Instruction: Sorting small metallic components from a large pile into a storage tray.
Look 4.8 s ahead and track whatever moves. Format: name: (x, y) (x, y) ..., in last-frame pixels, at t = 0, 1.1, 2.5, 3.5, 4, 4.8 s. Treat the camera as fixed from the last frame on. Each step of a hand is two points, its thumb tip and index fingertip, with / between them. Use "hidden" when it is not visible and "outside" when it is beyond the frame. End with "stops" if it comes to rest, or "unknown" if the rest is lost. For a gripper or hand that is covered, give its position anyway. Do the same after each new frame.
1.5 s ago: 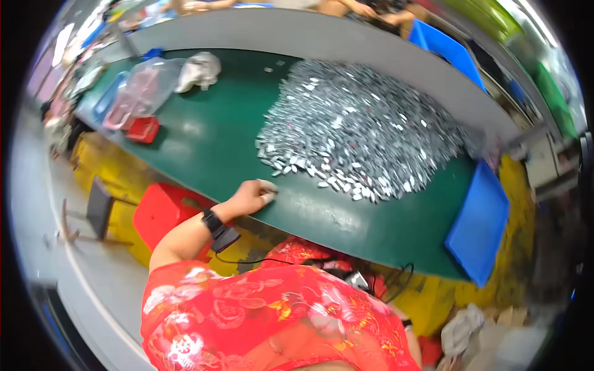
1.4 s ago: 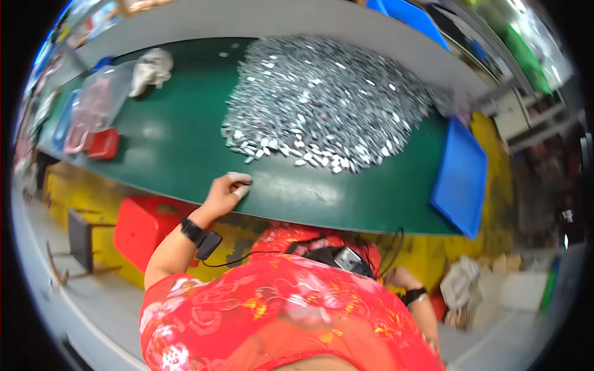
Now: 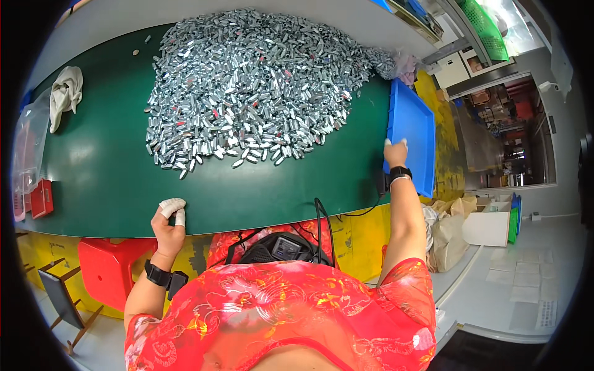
shallow blue plastic tray: (411, 137) (395, 134) (399, 139) stops
left hand: (178, 211)/(181, 205) (178, 211)/(182, 206) (190, 210)/(191, 204) (190, 209)/(192, 202) (190, 207)/(192, 200) (182, 204)/(187, 199)
right hand: (387, 139)/(401, 139) (371, 162)/(376, 159) (370, 160)/(384, 154) unknown

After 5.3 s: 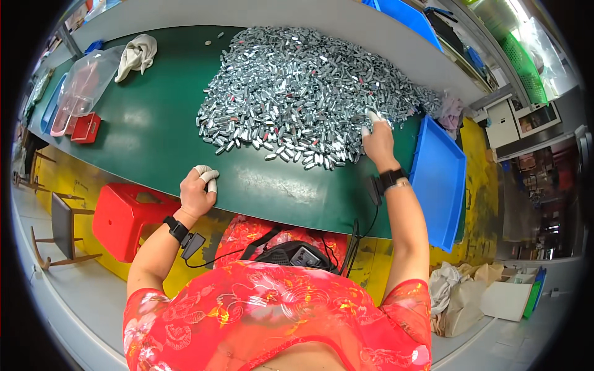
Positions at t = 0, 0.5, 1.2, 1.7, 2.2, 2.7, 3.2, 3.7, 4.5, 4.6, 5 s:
round dark metal gauge: hidden hidden (305, 164) (295, 168) (300, 165) (304, 163) (301, 164) (290, 166) (254, 166) (254, 167) (258, 168)
small silver metal component: hidden hidden (314, 161) (306, 164) (307, 161) (307, 160) (307, 160) (299, 163) (264, 160) stops
left hand: (211, 178)/(217, 173) (224, 174)/(229, 169) (313, 171)/(317, 147) (306, 179)/(310, 148) (309, 169)/(316, 156) (315, 170)/(320, 154) (309, 172)/(311, 146) (302, 173)/(306, 154) (264, 169)/(262, 153) (263, 169)/(261, 153) (266, 172)/(267, 153)
right hand: (366, 131)/(372, 117) (340, 144)/(342, 136) (321, 163)/(320, 158) (309, 172)/(314, 173) (311, 162)/(315, 163) (317, 157)/(323, 163) (312, 160)/(316, 162) (308, 159)/(304, 154) (417, 89)/(405, 80) (437, 119)/(425, 99) (551, 225)/(542, 167)

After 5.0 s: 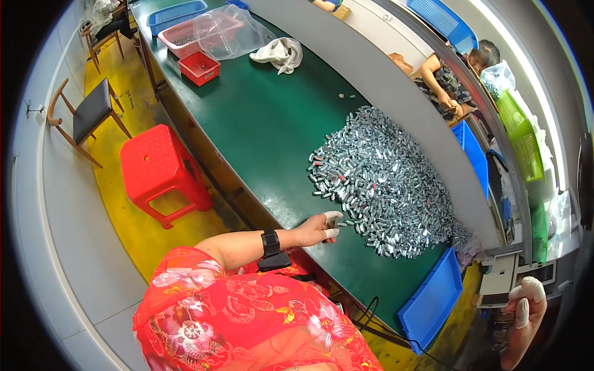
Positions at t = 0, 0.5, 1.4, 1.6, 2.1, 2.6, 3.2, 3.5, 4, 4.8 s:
round dark metal gauge: (331, 224) (334, 226) (304, 206) (302, 209) (297, 204) (304, 205) hidden hidden hidden hidden
small silver metal component: (342, 224) (351, 227) (316, 219) (310, 224) (305, 216) (311, 206) hidden hidden hidden hidden
left hand: (338, 231)/(343, 217) (340, 234)/(347, 220) (304, 217)/(317, 200) (300, 219)/(314, 201) (300, 214)/(310, 195) (308, 213)/(312, 192) (351, 243)/(361, 223) (397, 283)/(400, 281) (383, 256)/(377, 267) (388, 257)/(384, 264)
right hand: (517, 304)/(519, 284) (493, 329)/(500, 297) (468, 295)/(468, 274) (463, 279)/(462, 260) (464, 246)/(459, 234) (401, 288)/(397, 268) (389, 281)/(390, 267) (401, 275)/(400, 272) (384, 259)/(384, 263) (390, 260)/(388, 264)

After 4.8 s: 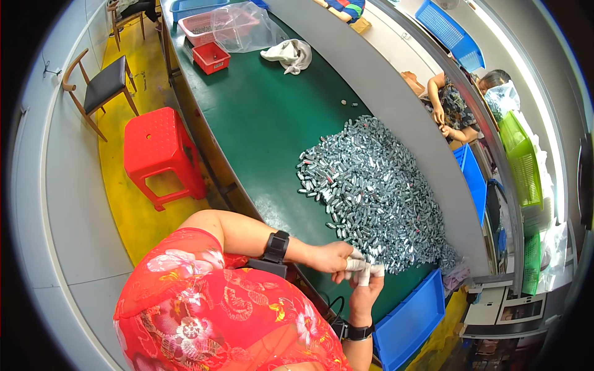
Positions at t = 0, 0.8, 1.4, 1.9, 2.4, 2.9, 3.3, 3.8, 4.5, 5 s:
round dark metal gauge: hidden hidden (307, 216) (312, 221) (355, 252) (347, 249) stops
small silver metal component: hidden hidden hidden (385, 272) (360, 253) (353, 253) (353, 253) hidden hidden hidden
left hand: (365, 264)/(361, 271) (344, 247)/(351, 237) (310, 225)/(318, 210) (317, 231)/(323, 217) (358, 246)/(356, 260) (354, 260)/(368, 246) (349, 264)/(365, 251) (348, 264)/(369, 248) (347, 263)/(367, 245) (345, 261)/(365, 243)
right hand: (367, 267)/(364, 272) (396, 293)/(394, 290) (382, 271)/(383, 270) (377, 269)/(384, 265) (361, 257)/(365, 252) (354, 259)/(359, 253) (357, 259)/(358, 256) (362, 252)/(352, 262) (360, 252)/(357, 253) (356, 255)/(353, 252)

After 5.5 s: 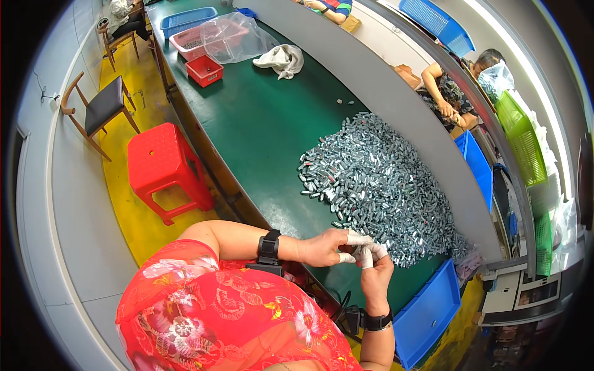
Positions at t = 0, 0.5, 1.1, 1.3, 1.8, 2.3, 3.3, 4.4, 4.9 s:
round dark metal gauge: (355, 250) (357, 250) (358, 248) (359, 248) (359, 246) (318, 222) (313, 215) (374, 247) (364, 248)
small silver metal component: hidden (363, 248) hidden hidden hidden hidden hidden (445, 319) (445, 319)
small silver metal component: hidden hidden hidden hidden hidden hidden (382, 263) (379, 251) (370, 249)
left hand: (352, 261)/(372, 240) (355, 263)/(371, 242) (358, 256)/(367, 248) (359, 258)/(369, 246) (363, 254)/(374, 243) (321, 231)/(330, 216) (323, 220)/(326, 210) (374, 247)/(381, 248) (363, 260)/(380, 240)
right hand: (364, 250)/(362, 249) (364, 253)/(364, 256) (369, 251)/(367, 258) (369, 250)/(367, 256) (371, 249)/(367, 252) (433, 305)/(436, 301) (377, 264)/(382, 264) (378, 257)/(382, 252) (371, 257)/(374, 254)

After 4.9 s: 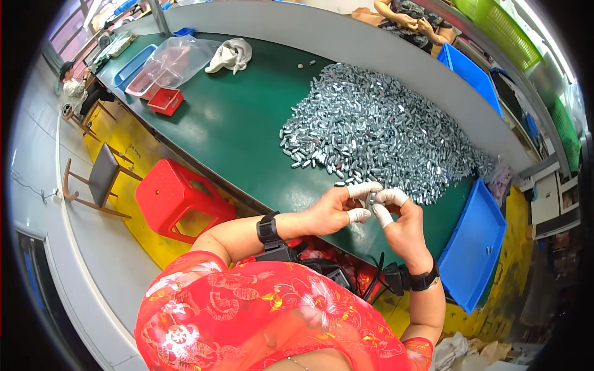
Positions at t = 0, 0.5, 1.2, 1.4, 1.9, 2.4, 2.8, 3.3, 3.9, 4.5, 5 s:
round dark metal gauge: (366, 199) (365, 201) (368, 201) (368, 201) (370, 203) (353, 185) (333, 190) (331, 192) (334, 192) (369, 178) (366, 189)
small silver metal component: (372, 198) (368, 199) hidden hidden hidden hidden hidden (477, 252) stops
small silver metal component: hidden hidden hidden hidden hidden hidden hidden hidden hidden (380, 180) (371, 189)
left hand: (369, 212)/(381, 185) (364, 214)/(378, 186) (373, 212)/(382, 194) (373, 210)/(383, 187) (376, 212)/(388, 187) (359, 191)/(368, 182) (340, 194)/(343, 185) (338, 196)/(339, 188) (343, 195)/(346, 187) (363, 169)/(381, 178) (368, 206)/(380, 177)
right hand: (377, 206)/(379, 202) (374, 206)/(374, 203) (377, 202)/(379, 207) (378, 199)/(378, 204) (386, 195)/(385, 204) (434, 217)/(433, 216) (459, 230)/(465, 224) (397, 210)/(405, 204) (415, 202)/(417, 198) (381, 183)/(383, 174) (377, 199)/(378, 193)

